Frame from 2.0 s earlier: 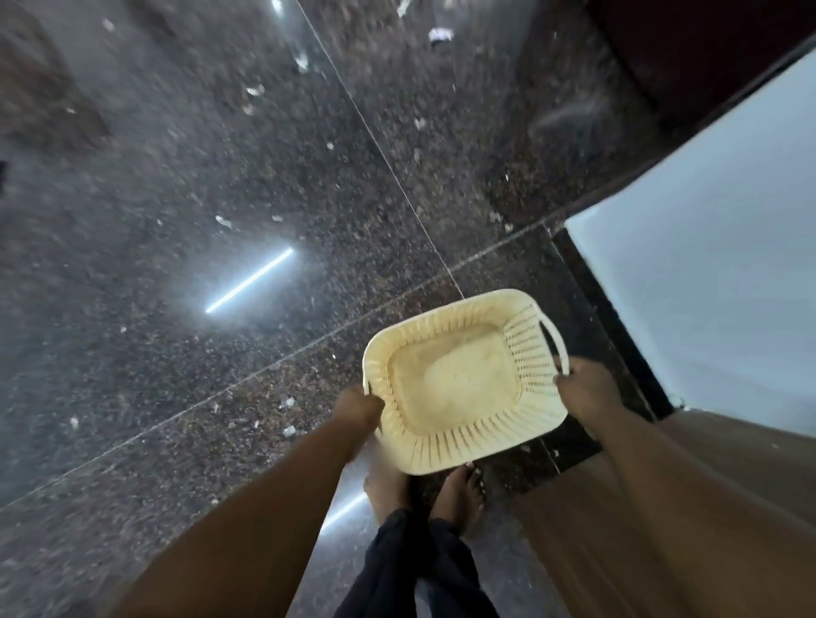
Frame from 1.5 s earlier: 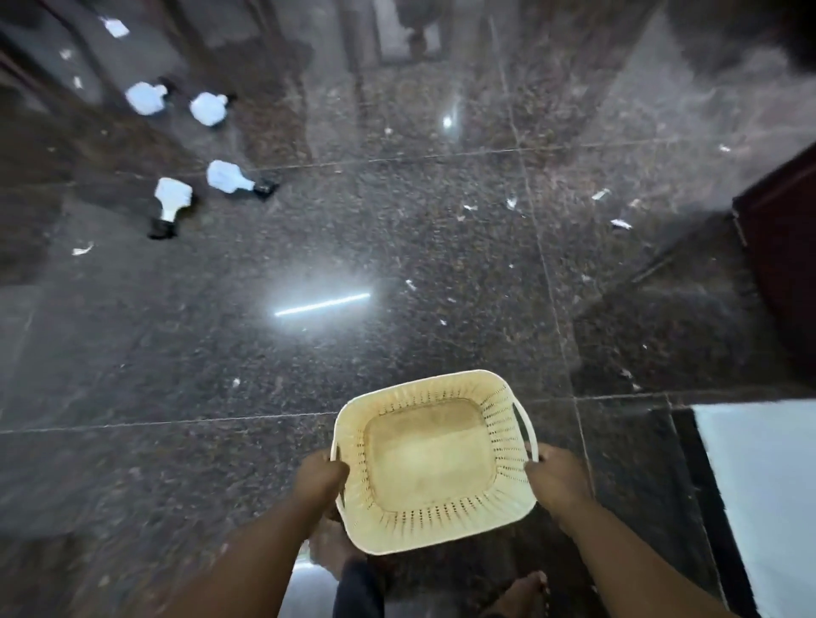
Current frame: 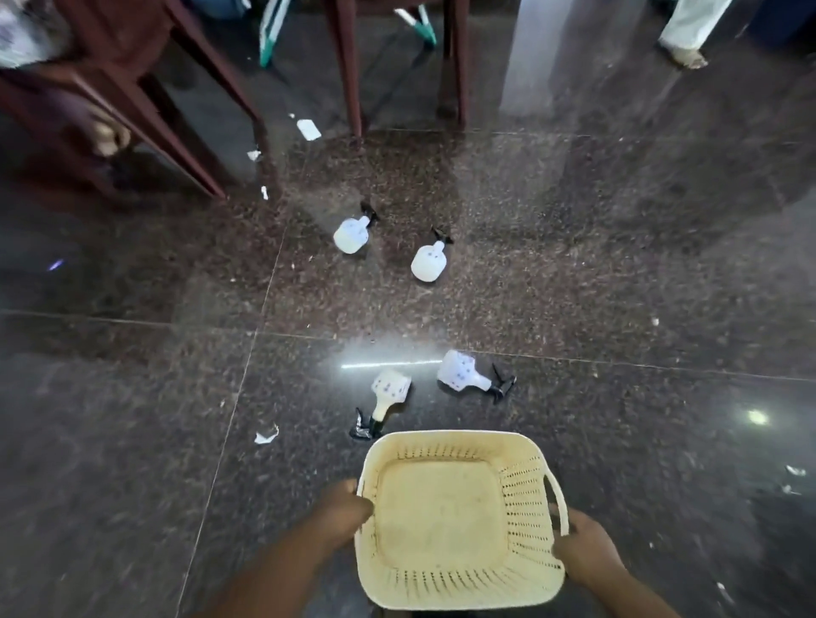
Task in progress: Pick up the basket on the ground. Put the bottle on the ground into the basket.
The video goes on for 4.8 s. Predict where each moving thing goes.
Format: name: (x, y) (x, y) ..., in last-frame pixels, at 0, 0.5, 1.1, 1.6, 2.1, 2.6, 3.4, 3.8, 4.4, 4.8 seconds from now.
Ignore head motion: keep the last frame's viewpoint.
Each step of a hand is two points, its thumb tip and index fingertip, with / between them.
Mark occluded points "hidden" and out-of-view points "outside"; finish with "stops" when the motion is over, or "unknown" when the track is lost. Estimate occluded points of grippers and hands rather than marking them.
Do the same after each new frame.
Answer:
cream plastic basket: (459, 520) (479, 480) (475, 449) stops
yellowish white spray bottle: (386, 396) (386, 396) (386, 396) (389, 389) (386, 396) (383, 380) (474, 435) (468, 431) (477, 424) (466, 412)
bluish white spray bottle: (467, 373) (467, 373) (467, 373) (467, 373) (463, 374) (469, 354) (519, 445) (502, 440) (506, 428) (497, 406)
left hand: (367, 513)/(377, 505) (407, 460)/(417, 457) (415, 431)/(421, 431) (395, 397)/(382, 395) (391, 418)/(378, 414) (388, 391)/(379, 399) (484, 449)/(469, 449) (472, 435)/(460, 435) (490, 416)/(479, 424) (420, 353)/(411, 341)
right hand: (554, 549)/(536, 515) (562, 509)/(547, 496) (534, 479)/(532, 468) (532, 402)/(529, 401) (480, 395)/(496, 381) (474, 373)/(503, 368) (520, 449)/(525, 464) (503, 445)/(510, 454) (508, 417)/(527, 429) (491, 391)/(515, 393)

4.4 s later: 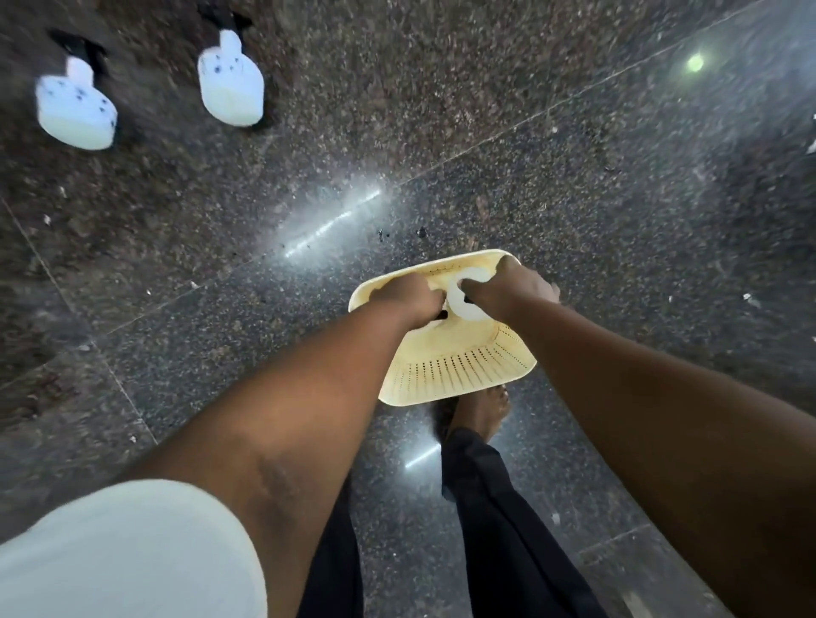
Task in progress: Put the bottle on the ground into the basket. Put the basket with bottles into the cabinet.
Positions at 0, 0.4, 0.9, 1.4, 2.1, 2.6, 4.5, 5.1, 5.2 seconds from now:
white spray bottle with black trigger: (77, 103) (77, 103) (77, 103) (77, 103) (157, 190) (155, 261) (400, 351) stops
white spray bottle with black trigger: (231, 78) (231, 78) (231, 78) (231, 78) (257, 184) (259, 244) (453, 344) stops
left hand: (442, 293)/(433, 309) (279, 287)/(260, 265) outside (65, 126)/(51, 94) (144, 168)/(130, 149) (154, 213)/(141, 214) (419, 363)/(393, 357) (367, 337)/(357, 337) (381, 344)/(382, 340)
right hand: (466, 281)/(498, 274) (423, 282)/(461, 256) (110, 206)/(172, 181) (182, 104)/(198, 56) (234, 158)/(260, 149) (249, 242)/(267, 233) (469, 363)/(483, 342) (518, 341)/(534, 319) (523, 337)/(520, 325)

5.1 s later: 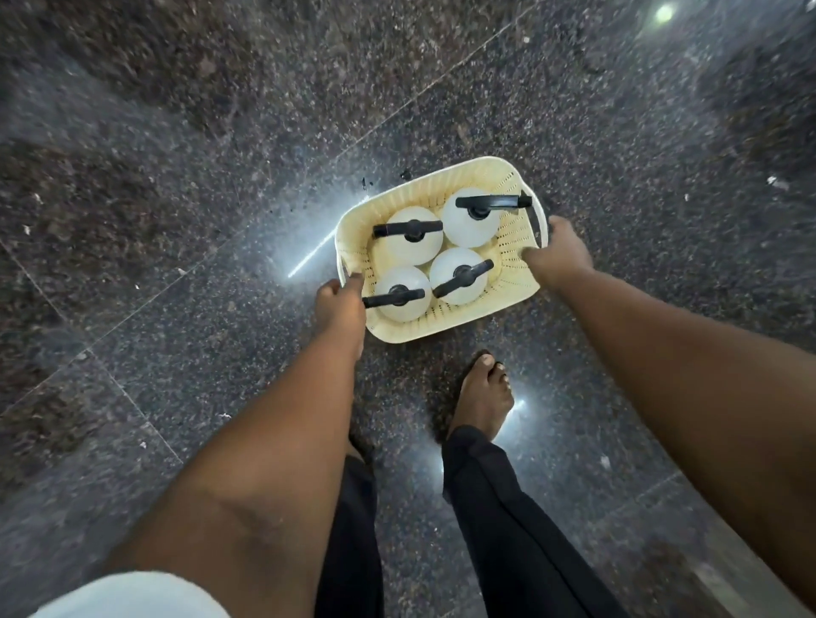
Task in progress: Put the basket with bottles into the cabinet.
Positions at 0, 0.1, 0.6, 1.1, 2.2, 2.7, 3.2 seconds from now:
cream plastic basket: (440, 250) (441, 250) (485, 307) outside outside outside outside
left hand: (360, 274)/(351, 282) (377, 281)/(379, 281) (383, 347)/(383, 340) (518, 577)/(548, 576) outside outside outside
right hand: (525, 251)/(539, 227) (531, 247)/(525, 238) (595, 300)/(575, 282) (806, 612)/(774, 552) outside outside outside

